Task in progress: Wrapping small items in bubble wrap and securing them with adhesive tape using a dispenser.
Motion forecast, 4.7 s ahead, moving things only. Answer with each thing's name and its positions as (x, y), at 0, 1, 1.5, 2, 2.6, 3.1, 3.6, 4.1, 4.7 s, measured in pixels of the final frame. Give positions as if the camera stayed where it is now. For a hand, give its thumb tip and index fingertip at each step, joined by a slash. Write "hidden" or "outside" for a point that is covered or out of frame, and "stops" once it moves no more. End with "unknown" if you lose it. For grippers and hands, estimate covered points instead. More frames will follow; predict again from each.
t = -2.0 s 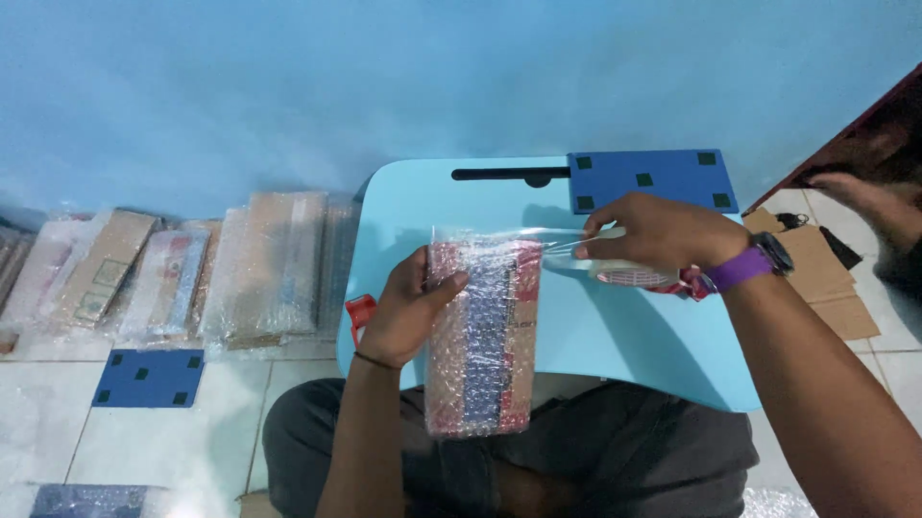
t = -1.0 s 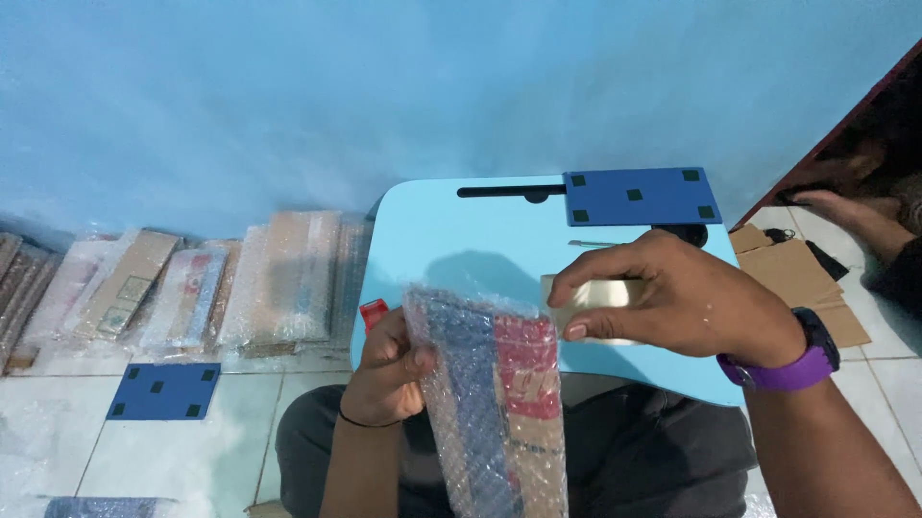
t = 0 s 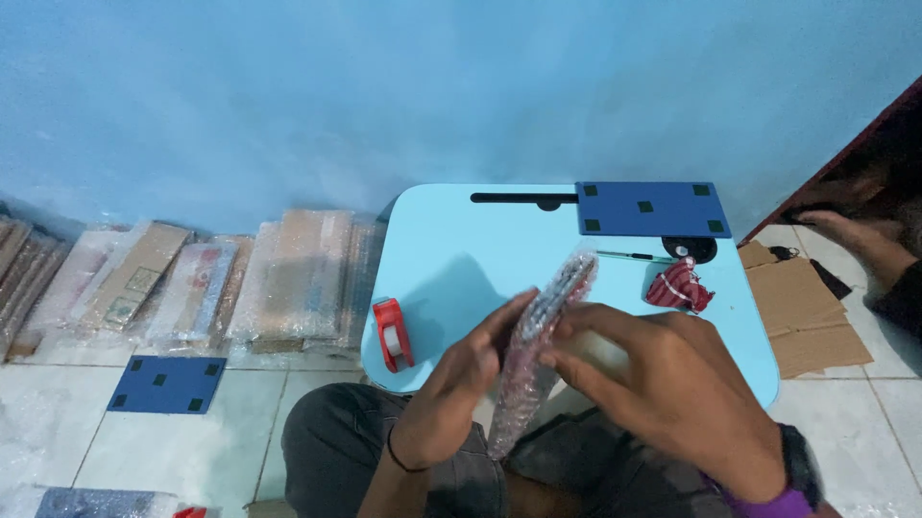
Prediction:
bubble-wrapped red and blue cardboard package: (536, 353) (499, 358) (484, 308) (491, 332) (505, 359) (515, 390) (519, 394) (536, 365) (533, 353)
roll of clear packing tape: (598, 360) (551, 330) (601, 339) (640, 274) (617, 283) (578, 269) (569, 255) (518, 222) (527, 216)
red tape dispenser: (392, 334) (392, 334) (392, 334) (392, 334) (392, 334) (395, 312) (384, 288) stops
left hand: (506, 358)/(535, 297) (512, 355)/(486, 277) (516, 337)/(472, 255) (561, 301)/(520, 223) (509, 310)/(474, 278) (494, 347)/(461, 295) (528, 296)/(509, 240) (493, 283)/(449, 245) (485, 284)/(491, 238)
right hand: (561, 366)/(566, 334) (539, 337)/(540, 288) (589, 347)/(602, 281) (627, 256)/(632, 234) (594, 274)/(601, 256) (570, 274)/(567, 254) (559, 262)/(556, 230) (512, 235)/(525, 182) (519, 228)/(534, 184)

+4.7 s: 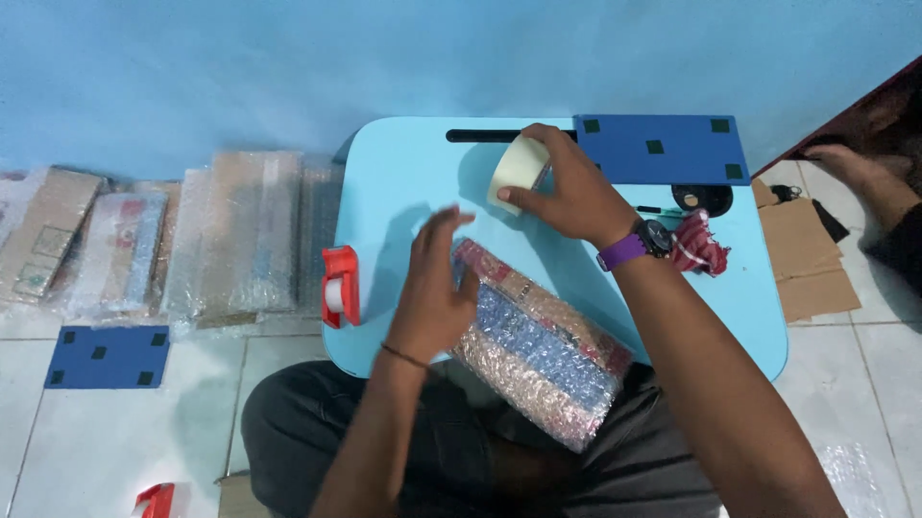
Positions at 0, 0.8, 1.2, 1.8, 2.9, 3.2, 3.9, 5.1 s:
bubble-wrapped red and blue cardboard package: (526, 342) (511, 355) stops
roll of clear packing tape: (519, 174) (519, 184) (532, 179) (535, 177) (512, 166) (527, 152) (553, 131) (621, 219)
slim green craft knife: (655, 210) (619, 212) (521, 261) (509, 255) (549, 282) (558, 271) (608, 232) hidden
left hand: (469, 263)/(475, 206) (467, 248)/(540, 200) (475, 246)/(552, 201) (477, 245)/(554, 199) (482, 247)/(555, 187) (481, 249)/(566, 172) (578, 219)/(593, 121) (441, 333)/(409, 316)
right hand: (509, 190)/(528, 131) (633, 215)/(635, 216) (539, 278)/(542, 270) (517, 264)/(519, 263) (562, 298)/(565, 301) (570, 288)/(575, 285) (603, 228)/(605, 203) (517, 232)/(548, 227)

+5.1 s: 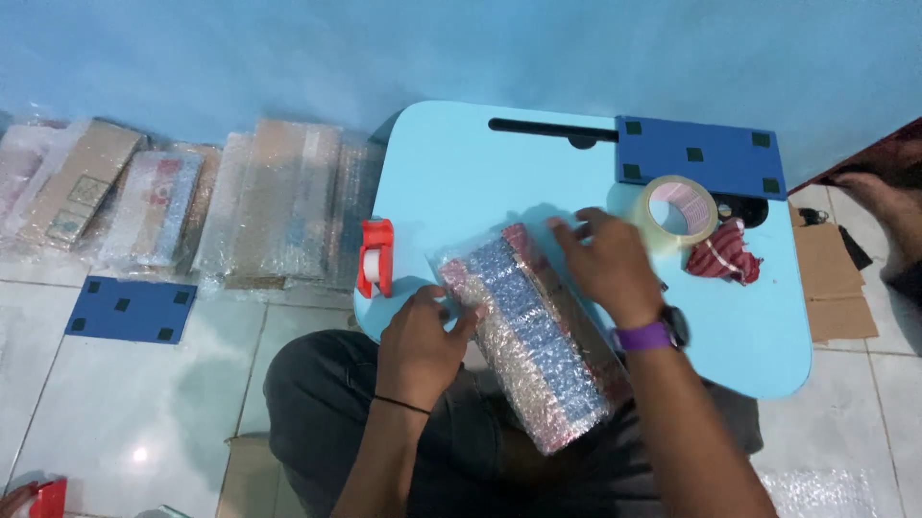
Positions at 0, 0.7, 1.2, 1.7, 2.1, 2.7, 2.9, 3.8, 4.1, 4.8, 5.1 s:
bubble-wrapped red and blue cardboard package: (530, 338) (499, 343) (527, 355) (537, 368) (545, 335) (518, 315) (514, 303) (512, 278) (519, 272) (514, 272) (512, 270)
left hand: (470, 313)/(437, 294) (430, 308)/(453, 300) (463, 355)/(469, 293) (448, 353)/(463, 351) (457, 381)/(475, 385) (452, 340)/(460, 307) (458, 363)/(460, 323) (522, 361)/(496, 311) (512, 353)/(498, 311) (487, 334)/(493, 304) (482, 326)/(490, 292)
right hand: (555, 221)/(583, 220) (582, 288)/(574, 293) (594, 324)/(584, 331) (613, 356)/(597, 352) (624, 337)/(606, 324) (603, 333)/(589, 292) (604, 343)/(589, 304) (594, 331)/(600, 294) (569, 350)/(557, 327) (608, 320)/(548, 322) (615, 313)/(554, 313)

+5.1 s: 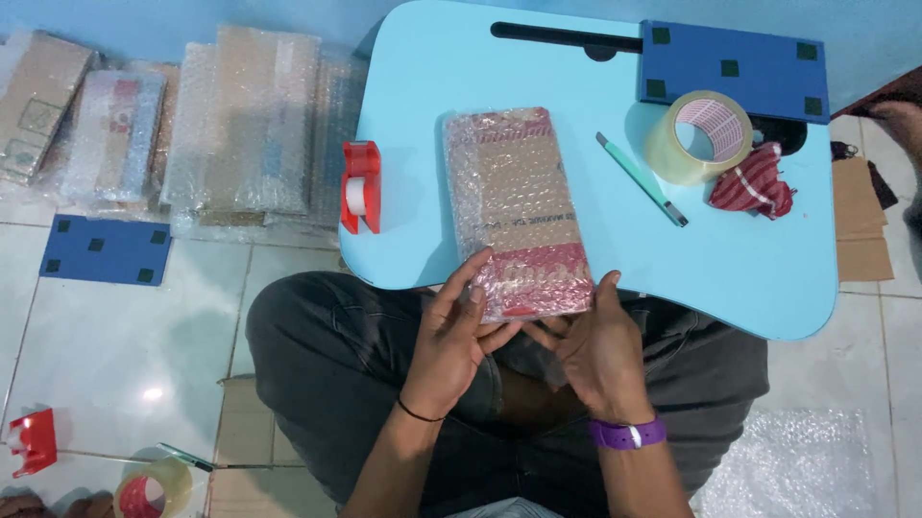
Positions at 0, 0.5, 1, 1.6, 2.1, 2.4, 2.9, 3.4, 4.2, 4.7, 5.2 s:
bubble-wrapped red and blue cardboard package: (516, 214) (527, 236) (536, 237) (523, 205) (528, 199) (517, 201) (583, 276) (550, 357) (563, 432) (504, 254) (504, 240)
left hand: (481, 277)/(491, 239) (452, 283)/(473, 216) (471, 293)/(457, 273) (509, 249)/(520, 183) (500, 252)/(510, 203) (487, 276)/(501, 180) (464, 298)/(417, 218) (509, 368)/(496, 359) (527, 346)/(544, 325) (460, 139)/(459, 127) (487, 152)/(454, 101)
right hand: (631, 264)/(561, 262) (599, 311)/(604, 275) (603, 302)/(625, 252) (569, 241)/(562, 196) (560, 258)/(542, 200) (561, 271)/(527, 231) (724, 324)/(702, 278) (695, 368)/(726, 302) (608, 322)/(592, 321) (813, 220)/(814, 199) (703, 191)/(702, 172)

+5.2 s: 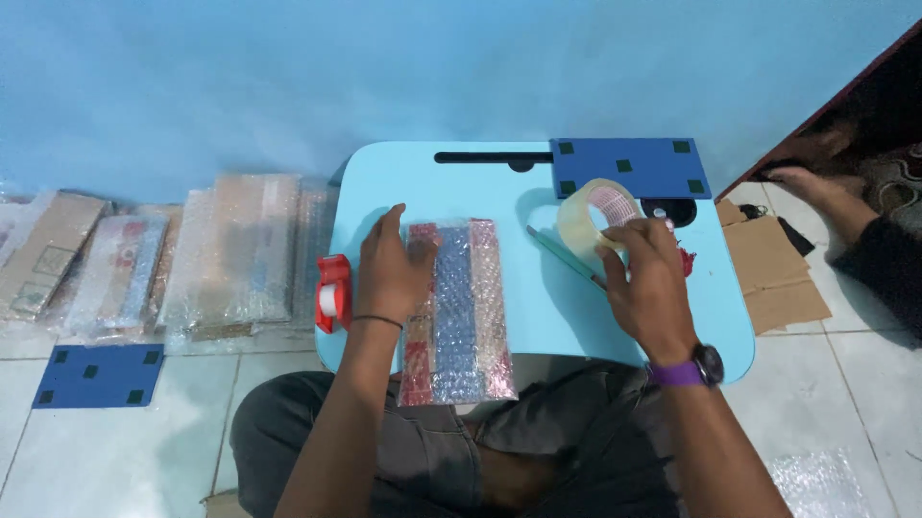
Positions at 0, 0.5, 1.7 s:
roll of clear packing tape: (599, 220) (566, 327) (540, 433)
left hand: (430, 240)/(399, 205) (563, 398)/(556, 315) (515, 489)/(536, 464)
right hand: (605, 248)/(602, 233) (618, 355)/(580, 334) (598, 460)/(555, 420)

